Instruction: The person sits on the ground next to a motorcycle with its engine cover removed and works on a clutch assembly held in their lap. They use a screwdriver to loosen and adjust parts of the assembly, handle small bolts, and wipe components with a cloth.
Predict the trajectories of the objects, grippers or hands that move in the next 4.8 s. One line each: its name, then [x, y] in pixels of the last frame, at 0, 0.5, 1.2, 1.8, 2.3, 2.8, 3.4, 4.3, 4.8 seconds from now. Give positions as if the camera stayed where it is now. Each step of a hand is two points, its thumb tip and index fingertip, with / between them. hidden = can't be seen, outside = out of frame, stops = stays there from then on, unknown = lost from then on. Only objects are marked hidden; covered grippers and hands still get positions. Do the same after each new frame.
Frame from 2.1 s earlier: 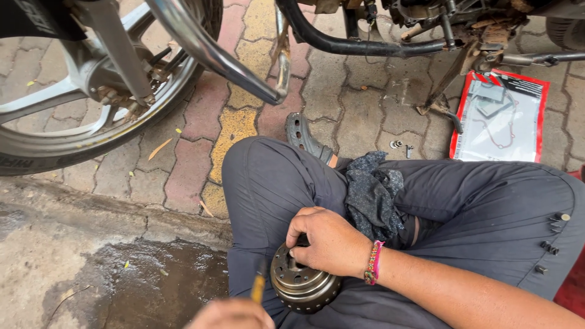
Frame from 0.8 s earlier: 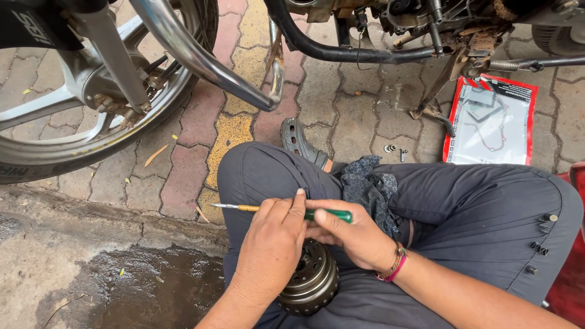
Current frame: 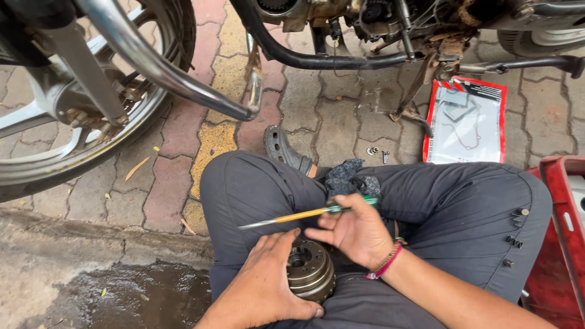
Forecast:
round metal clutch rotor: [306, 271] [347, 230] [363, 203] [364, 203] [362, 202] [359, 202] [364, 209] stops
green screwdriver handle: [352, 204] [495, 203] outside [564, 259] [540, 246] [539, 260] [404, 181] [399, 189] [408, 188]
yellow-sleeved screwdriver shaft: [285, 218] [427, 258] outside hidden hidden [520, 318] [389, 249] [386, 248] [382, 247]
small dark coil spring: [514, 242] [514, 242] [514, 242] [514, 242] [518, 246] [487, 258] [370, 191] stops
left hand: [317, 315]/[292, 231] [351, 270]/[333, 183] [359, 234]/[357, 166] [357, 235]/[357, 169] [357, 234]/[353, 168] [354, 233]/[352, 170] [359, 204]/[365, 185] [362, 202]/[366, 193] [358, 202]/[361, 193]
right hand: [340, 197]/[334, 204] [510, 184]/[471, 202] outside/[572, 260] [532, 265]/[536, 255] [517, 257]/[519, 251] [489, 272]/[490, 262] [375, 200]/[372, 193] [372, 202]/[364, 193] [379, 196]/[365, 192]

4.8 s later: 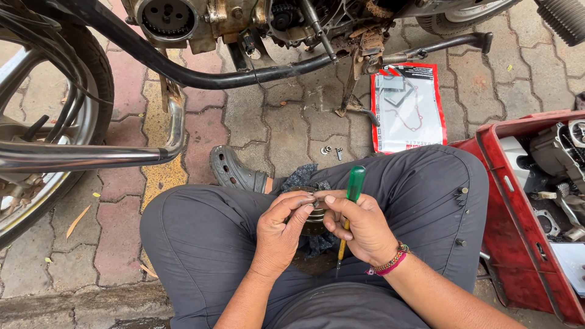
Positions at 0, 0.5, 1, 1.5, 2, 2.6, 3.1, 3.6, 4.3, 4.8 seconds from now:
green screwdriver handle: [355, 185] [356, 187] [355, 187] [354, 188] [347, 186] [311, 170] [308, 172] [302, 174] [303, 174] [316, 157]
left hand: [311, 209]/[313, 199] [317, 210]/[313, 196] [319, 211]/[317, 201] [318, 211]/[316, 199] [313, 211]/[311, 199] [289, 182]/[283, 165] [291, 184]/[284, 166] [295, 188]/[290, 172] [300, 190]/[300, 178] [301, 189]/[300, 176]
right hand: [329, 199]/[317, 197] [329, 204]/[319, 195] [329, 205]/[319, 196] [326, 207]/[314, 191] [323, 205]/[317, 199] [312, 192]/[315, 187] [310, 191]/[314, 188] [310, 191]/[314, 189] [308, 194]/[312, 187] [311, 178]/[322, 180]

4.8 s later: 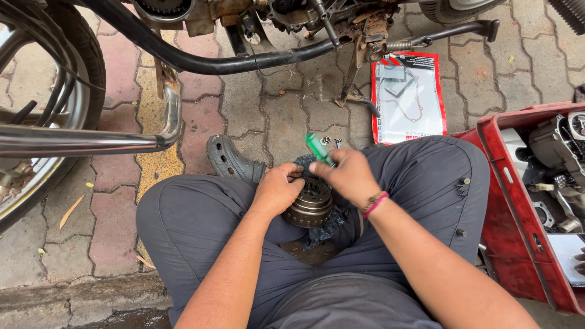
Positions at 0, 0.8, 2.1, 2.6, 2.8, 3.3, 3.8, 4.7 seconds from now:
green screwdriver handle: [318, 149] [478, 235] [438, 230] [408, 231] [397, 228] [412, 200] [386, 206] [398, 253]
yellow-sleeved screwdriver shaft: hidden hidden [340, 239] [340, 239] [358, 241] [361, 222] [345, 227] [341, 203]
left hand: [302, 182]/[301, 169] [300, 175]/[294, 162] [339, 229]/[334, 208] [335, 252]/[346, 232] [351, 244]/[351, 237] [365, 239]/[344, 242] [358, 244]/[334, 244] [304, 203]/[296, 199]
right hand: [312, 170]/[324, 172] [458, 246]/[475, 244] [402, 209]/[383, 211] [405, 220]/[395, 219] [407, 217]/[393, 209] [419, 200]/[413, 184] [384, 209]/[378, 171] [357, 230]/[360, 217]

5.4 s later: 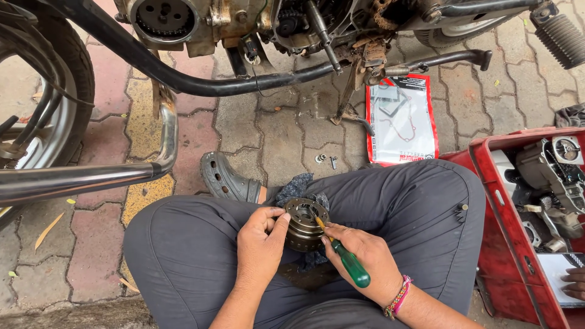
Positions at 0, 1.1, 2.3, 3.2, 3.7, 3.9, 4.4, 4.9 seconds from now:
green screwdriver handle: [350, 262] [333, 258] [329, 260] [322, 259] [319, 260] [315, 259] [321, 269] [282, 282]
yellow-sleeved screwdriver shaft: [320, 222] [327, 220] [331, 213] [320, 209] [321, 209] [321, 209] [329, 211] [325, 220]
left hand: [286, 216]/[285, 214] [347, 254]/[331, 231] [317, 247]/[324, 228] [315, 245]/[318, 223] [313, 244]/[315, 224] [316, 240]/[314, 226] [314, 252]/[320, 229] [304, 254]/[303, 240]
right hand: [324, 244]/[328, 230] [332, 248]/[320, 241] [344, 207]/[332, 200] [311, 208]/[306, 202] [310, 208]/[309, 203] [309, 206]/[309, 201] [308, 204]/[309, 199] [319, 196]/[314, 188]

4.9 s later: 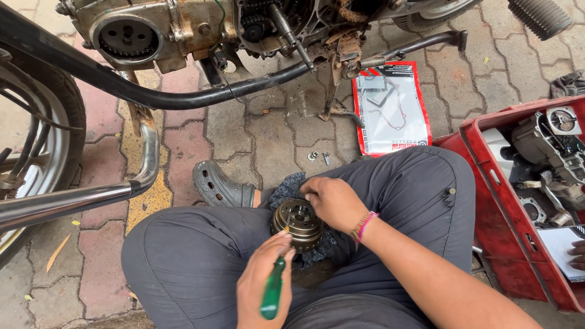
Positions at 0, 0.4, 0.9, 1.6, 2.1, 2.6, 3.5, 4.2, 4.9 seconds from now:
round metal clutch rotor: [297, 224] [304, 221] [304, 221] [310, 226] [307, 232] [301, 219] [303, 222] [302, 222] [296, 230]
green screwdriver handle: [272, 289] [243, 251] [359, 232] [380, 219] [368, 215] [362, 211] [469, 190] [410, 214] [295, 189]
yellow-sleeved screwdriver shaft: [287, 228] [301, 256] [399, 258] hidden hidden hidden [477, 219] [422, 248] [313, 206]
left hand: [294, 259]/[290, 245] [285, 255]/[280, 239] [329, 253]/[300, 202] [324, 251]/[295, 198] [315, 263]/[299, 201] [326, 240]/[281, 199] [322, 247]/[285, 188] [313, 245]/[283, 187] [285, 214]/[277, 191]
right hand: [309, 200]/[303, 193] [318, 271]/[308, 248] [377, 263]/[373, 231] [396, 250]/[390, 234] [385, 243]/[377, 230] [380, 239]/[374, 228] [439, 208]/[456, 201] [386, 246]/[390, 234] [298, 218]/[303, 212]

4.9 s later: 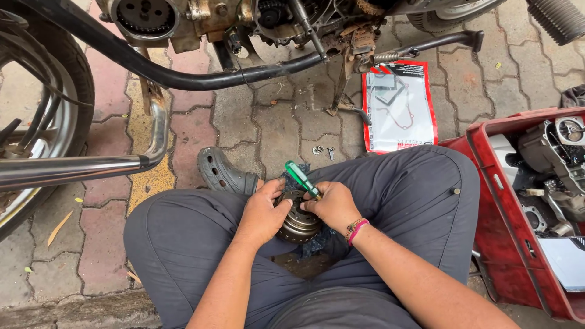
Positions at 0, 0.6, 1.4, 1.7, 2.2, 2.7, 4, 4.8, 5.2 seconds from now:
green screwdriver handle: [301, 178] [301, 175] [295, 181] [294, 184] [298, 179] [299, 180] [325, 160] [480, 230] [391, 179]
yellow-sleeved screwdriver shaft: [318, 196] [316, 197] [314, 198] [314, 200] [316, 196] [317, 197] hidden [349, 239] hidden
left hand: [289, 202]/[283, 179] [291, 202]/[285, 180] [295, 202]/[288, 184] [295, 204]/[289, 189] [296, 202]/[289, 183] [290, 199]/[287, 182] [292, 200]/[287, 182] [316, 217]/[310, 194] [337, 260]/[337, 248]
right hand: [302, 207]/[307, 202] [300, 208]/[307, 200] [300, 206]/[306, 201] [304, 206]/[307, 198] [304, 201]/[312, 196] [301, 204]/[312, 197] [317, 181]/[322, 187] [448, 212]/[439, 229] [430, 227]/[423, 222]

